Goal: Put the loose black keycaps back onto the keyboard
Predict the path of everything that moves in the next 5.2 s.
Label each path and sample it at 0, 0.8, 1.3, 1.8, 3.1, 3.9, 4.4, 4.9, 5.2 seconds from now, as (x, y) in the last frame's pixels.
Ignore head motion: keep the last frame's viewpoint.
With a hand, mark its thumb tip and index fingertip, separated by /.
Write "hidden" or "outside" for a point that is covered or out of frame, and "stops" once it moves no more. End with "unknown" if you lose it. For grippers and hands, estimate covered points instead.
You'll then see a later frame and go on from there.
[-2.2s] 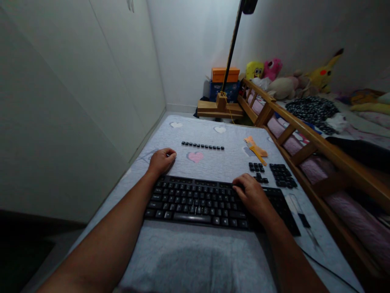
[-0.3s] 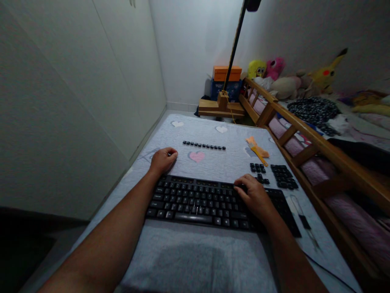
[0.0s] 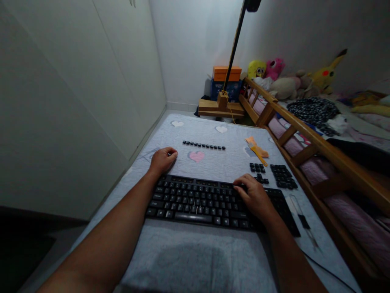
left hand: (177, 154)/(178, 155) (177, 154)/(178, 155) (177, 154)/(178, 155) (176, 154)/(178, 154) (177, 154)/(178, 155) (177, 154)/(177, 155) (182, 157)/(181, 159) (183, 164)/(182, 167) (182, 158)/(182, 161)
right hand: (235, 186)/(234, 188) (236, 186)/(233, 187) (237, 185)/(234, 187) (236, 185)/(233, 187) (235, 184)/(234, 188) (236, 184)/(235, 187) (241, 174)/(239, 174) (228, 149)/(225, 145) (225, 148)/(223, 146)

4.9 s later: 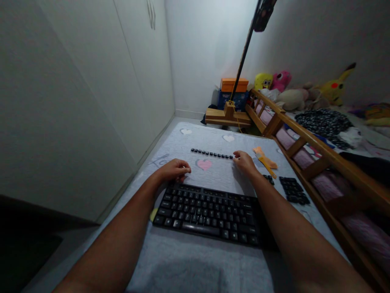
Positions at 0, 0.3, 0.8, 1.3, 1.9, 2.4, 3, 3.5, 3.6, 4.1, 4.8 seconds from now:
black keycap: (231, 157) (231, 157) (236, 160) (243, 197) (241, 197) (241, 195) (240, 194) hidden hidden hidden hidden
right hand: (236, 159)/(233, 154) (232, 157)/(230, 155) (237, 162)/(235, 161) (241, 197)/(238, 197) (239, 198)/(236, 198) (238, 196)/(236, 197) stops

